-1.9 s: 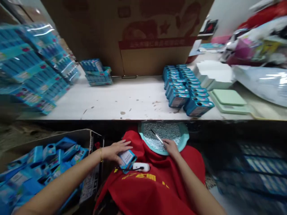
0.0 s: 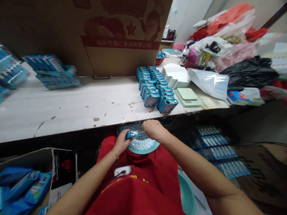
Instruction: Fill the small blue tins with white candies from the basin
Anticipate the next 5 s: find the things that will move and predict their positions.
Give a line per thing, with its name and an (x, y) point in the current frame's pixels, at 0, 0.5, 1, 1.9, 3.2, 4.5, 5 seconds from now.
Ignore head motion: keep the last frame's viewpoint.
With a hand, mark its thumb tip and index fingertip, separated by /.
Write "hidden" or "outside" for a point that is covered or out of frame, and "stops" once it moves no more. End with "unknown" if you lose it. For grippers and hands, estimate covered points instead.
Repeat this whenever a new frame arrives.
small blue tin: (131, 135) (125, 134) (121, 133) (128, 132) (127, 132) (122, 134) (124, 132)
left hand: (131, 138)/(131, 131) (125, 139)/(122, 133) (123, 138)/(120, 133) (129, 136)/(128, 130) (126, 136)/(125, 129) (122, 138)/(119, 132) (123, 136)/(121, 130)

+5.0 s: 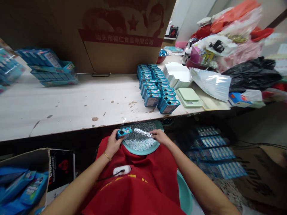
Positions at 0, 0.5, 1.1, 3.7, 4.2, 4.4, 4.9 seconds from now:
small blue tin: (124, 133) (129, 133) (129, 128) hidden hidden hidden (154, 104)
small blue tin: hidden hidden hidden (91, 165) (89, 157) (87, 152) (98, 144)
narrow metal scoop: (144, 133) (137, 131) (152, 134) hidden hidden hidden (151, 131)
left hand: (123, 137)/(121, 130) (127, 138)/(127, 130) (128, 132)/(126, 124) (89, 166)/(90, 153) (100, 172)/(103, 162) (91, 169)/(82, 143) (103, 151)/(92, 133)
right hand: (152, 137)/(147, 135) (146, 130)/(140, 131) (161, 137)/(156, 135) unknown

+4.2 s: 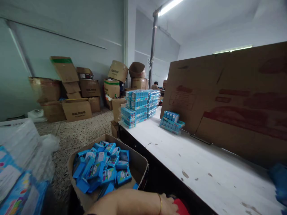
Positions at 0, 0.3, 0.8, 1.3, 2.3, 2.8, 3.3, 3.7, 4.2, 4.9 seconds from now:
small blue tin: (180, 203) (184, 197) (190, 202) (186, 196) outside outside outside outside outside outside
left hand: outside outside/(181, 184) outside/(187, 183) (191, 202)/(182, 180) outside outside outside outside outside outside

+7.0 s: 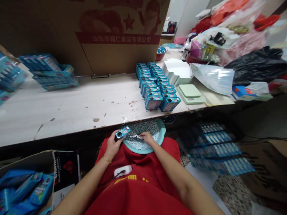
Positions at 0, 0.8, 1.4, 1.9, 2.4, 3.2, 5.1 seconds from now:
small blue tin: (122, 133) (131, 134) (131, 127) (154, 107) (157, 107) stops
small blue tin: hidden hidden hidden hidden hidden (25, 188) (110, 145)
narrow metal scoop: (137, 137) (136, 131) (156, 131) (157, 135) (140, 141) (133, 144) (145, 131)
left hand: (123, 137)/(121, 131) (127, 139)/(129, 131) (131, 131)/(131, 123) (154, 110)/(148, 99) (89, 137)/(86, 129) (27, 191)/(23, 184) (106, 139)/(110, 135)
right hand: (142, 137)/(139, 137) (143, 131)/(141, 132) (164, 134)/(159, 133) (165, 140)/(159, 138) (145, 143)/(142, 142) (140, 146)/(140, 151) (154, 132)/(150, 132)

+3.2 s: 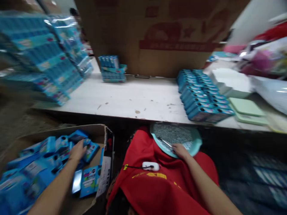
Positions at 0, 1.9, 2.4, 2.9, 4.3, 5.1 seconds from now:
small blue tin: (86, 143) (154, 133) (157, 131) (163, 127) (161, 127) (168, 130)
narrow metal scoop: (165, 143) (181, 134) (175, 138) (182, 132) (173, 137) (182, 129)
left hand: (87, 145)/(85, 140) (154, 127)/(154, 126) (158, 131)/(154, 124) (164, 130)/(162, 123) (162, 130)/(159, 124) (165, 133)/(167, 125)
right hand: (173, 147)/(172, 151) (191, 138)/(185, 137) (178, 141)/(175, 140) (193, 137)/(186, 134) (180, 143)/(174, 141) (194, 131)/(185, 131)

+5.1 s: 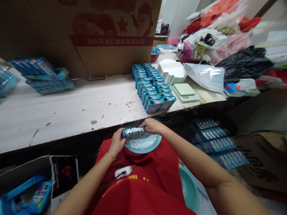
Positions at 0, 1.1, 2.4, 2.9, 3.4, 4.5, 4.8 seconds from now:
small blue tin: (127, 133) (120, 134) (128, 133) (121, 134) (122, 133) (127, 133) (126, 134)
narrow metal scoop: (137, 130) (138, 138) (135, 129) (144, 131) (142, 139) (138, 131) (138, 131)
left hand: (125, 137)/(126, 129) (122, 137)/(118, 130) (124, 138)/(125, 130) (121, 138)/(120, 132) (122, 137)/(120, 131) (123, 138)/(125, 130) (122, 139)/(124, 130)
right hand: (146, 128)/(141, 130) (142, 139)/(138, 139) (144, 128)/(141, 128) (154, 131)/(149, 132) (146, 141)/(141, 140) (145, 130)/(139, 131) (150, 132)/(144, 132)

